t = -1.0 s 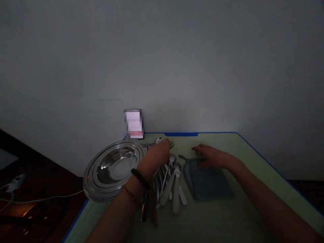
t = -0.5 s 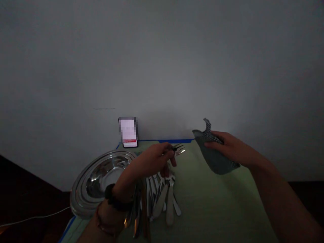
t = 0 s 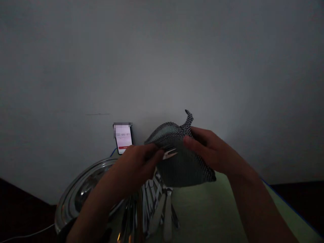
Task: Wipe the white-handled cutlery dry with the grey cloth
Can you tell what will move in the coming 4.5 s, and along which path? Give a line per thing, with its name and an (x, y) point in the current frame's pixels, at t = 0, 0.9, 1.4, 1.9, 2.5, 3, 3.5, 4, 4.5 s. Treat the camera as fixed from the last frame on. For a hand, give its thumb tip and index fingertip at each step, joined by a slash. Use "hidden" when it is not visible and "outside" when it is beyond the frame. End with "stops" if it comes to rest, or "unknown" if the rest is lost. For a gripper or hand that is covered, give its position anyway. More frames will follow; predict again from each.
grey cloth: (181, 155) (184, 157) (185, 156) (185, 164) (186, 144) (187, 173) (188, 161) (196, 162) (192, 163)
white-handled fork: (157, 158) (160, 158) (167, 155) (158, 163) (157, 158) (159, 164) (160, 152) (173, 149) (169, 158)
left hand: (164, 154)/(161, 162) (163, 164)/(159, 171) (166, 162)/(163, 173) (157, 171)/(155, 174) (154, 170)/(153, 173) (159, 168)/(153, 175) (156, 159)/(156, 152) (152, 166)/(156, 148) (164, 169)/(161, 164)
right hand: (185, 137)/(179, 143) (179, 151)/(180, 149) (175, 150)/(175, 152) (177, 157)/(175, 160) (197, 124)/(178, 127) (170, 166)/(166, 164) (177, 147)/(173, 147) (184, 147)/(184, 149) (182, 151)/(178, 147)

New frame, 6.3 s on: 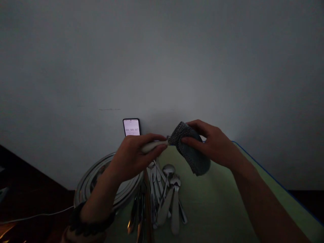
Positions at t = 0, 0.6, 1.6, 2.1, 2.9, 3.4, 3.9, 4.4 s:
grey cloth: (191, 148) (191, 140) (182, 146) (181, 143) (187, 154) (186, 155) (185, 154) (187, 150)
white-handled fork: (164, 143) (159, 142) (159, 150) (156, 145) (161, 152) (163, 151) stops
left hand: (164, 147)/(166, 141) (158, 142)/(160, 143) (159, 153)/(161, 151) (159, 146)/(156, 146) (163, 159)/(161, 148) (164, 156)/(166, 149) (166, 156)/(169, 148) (165, 157)/(169, 149)
right hand: (184, 139)/(184, 130) (194, 133)/(186, 126) (184, 140)/(181, 135) (185, 150)/(180, 141) (181, 141)/(181, 139) (184, 140)/(179, 142) (184, 137)/(184, 132) (182, 143)/(181, 140)

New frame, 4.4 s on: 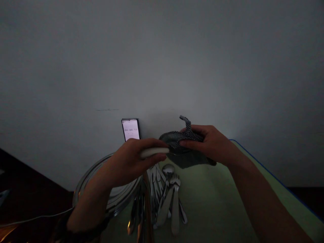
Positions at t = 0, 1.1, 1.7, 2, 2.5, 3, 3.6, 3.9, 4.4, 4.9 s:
grey cloth: (186, 150) (181, 148) (174, 139) (172, 136) (187, 131) (180, 147) (181, 145) (183, 162) (185, 156) (186, 162)
white-handled fork: (164, 151) (162, 149) (160, 147) (158, 146) (158, 147) (160, 146) (163, 148) (162, 150) (167, 152) (168, 155)
left hand: (164, 157)/(168, 149) (163, 153)/(164, 146) (165, 148)/(165, 147) (153, 131)/(160, 147) (158, 142)/(155, 145) (161, 140)/(156, 142) (167, 150)/(163, 149) (165, 156)/(161, 152) (163, 159)/(162, 158) (167, 162)/(159, 164)
right hand: (181, 143)/(180, 140) (180, 146)/(173, 132) (179, 142)/(172, 133) (176, 149)/(169, 122) (195, 126)/(188, 124) (176, 142)/(172, 128) (173, 143)/(180, 128) (173, 152)/(177, 159) (185, 153)/(182, 154) (186, 158)/(183, 159)

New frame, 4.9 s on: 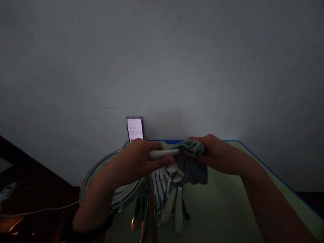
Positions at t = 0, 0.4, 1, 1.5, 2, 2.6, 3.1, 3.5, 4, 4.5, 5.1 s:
grey cloth: (191, 161) (190, 160) (192, 163) (190, 163) (188, 163) (186, 162) (190, 151) (187, 146) (176, 165) (185, 167) (180, 159)
white-handled fork: (173, 153) (173, 151) (173, 154) (170, 154) (167, 152) (163, 153) (156, 148) (160, 158) (166, 151) (166, 150) (162, 154)
left hand: (172, 160)/(164, 162) (173, 157)/(163, 162) (172, 160)/(162, 166) (169, 159)/(159, 168) (166, 159)/(157, 167) (170, 159)/(164, 167) (162, 153)/(163, 153) (160, 146)/(161, 148) (164, 140)/(162, 139) (165, 143)/(161, 147) (162, 147)/(152, 165)
right hand: (191, 156)/(187, 157) (191, 156)/(188, 158) (195, 158)/(188, 161) (196, 159)/(185, 160) (194, 158)/(187, 159) (187, 156)/(186, 159) (189, 146)/(189, 144) (187, 140)/(186, 134) (177, 146)/(169, 148) (175, 157)/(175, 159) (180, 163)/(173, 151)

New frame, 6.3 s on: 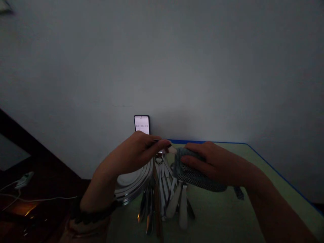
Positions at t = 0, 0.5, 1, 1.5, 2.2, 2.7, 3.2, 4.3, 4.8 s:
grey cloth: (197, 171) (210, 171) (202, 172) (201, 167) (198, 162) (205, 164) (199, 165) (198, 127) (191, 137)
white-handled fork: (173, 150) (182, 151) (180, 155) (181, 152) (181, 148) (180, 145) (182, 143) (166, 138) (172, 143)
left hand: (170, 145)/(167, 156) (164, 154)/(169, 142) (171, 158)/(174, 146) (173, 154)/(174, 144) (176, 151)/(176, 147) (166, 139)/(167, 148) (175, 144)/(175, 151) (174, 143)/(173, 149) (181, 145)/(175, 158)
right hand: (182, 161)/(185, 165) (190, 160)/(195, 166) (181, 166)/(183, 164) (187, 162)/(186, 157) (184, 157)/(188, 156) (190, 159)/(193, 159) (186, 157)/(189, 159) (216, 115)/(204, 115) (196, 131)/(186, 129)

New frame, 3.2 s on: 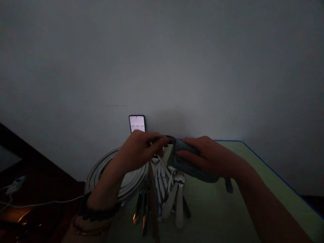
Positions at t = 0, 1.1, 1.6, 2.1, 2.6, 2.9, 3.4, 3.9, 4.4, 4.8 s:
grey cloth: (192, 163) (192, 124) (184, 134) (192, 149) (197, 155) (189, 139) (196, 127) (193, 120) (196, 127) (194, 128)
white-handled fork: (175, 141) (159, 136) (165, 141) (173, 146) (178, 149) (174, 138) (185, 141) (188, 132) (192, 145) (193, 133)
left hand: (168, 141)/(168, 149) (167, 141)/(166, 148) (174, 142)/(168, 157) (176, 152)/(174, 150) (178, 153)/(169, 154) (175, 140)/(168, 145) (180, 149)/(177, 160) (185, 148)/(181, 153) (188, 163)/(188, 164) (186, 153)/(183, 156)
right hand: (179, 155)/(182, 157) (210, 112)/(197, 112) (189, 128)/(179, 127) (190, 139)/(179, 133) (187, 150)/(178, 140) (189, 130)/(183, 120) (201, 118)/(193, 115) (205, 115)/(189, 116) (200, 121)/(195, 126) (203, 122)/(193, 128)

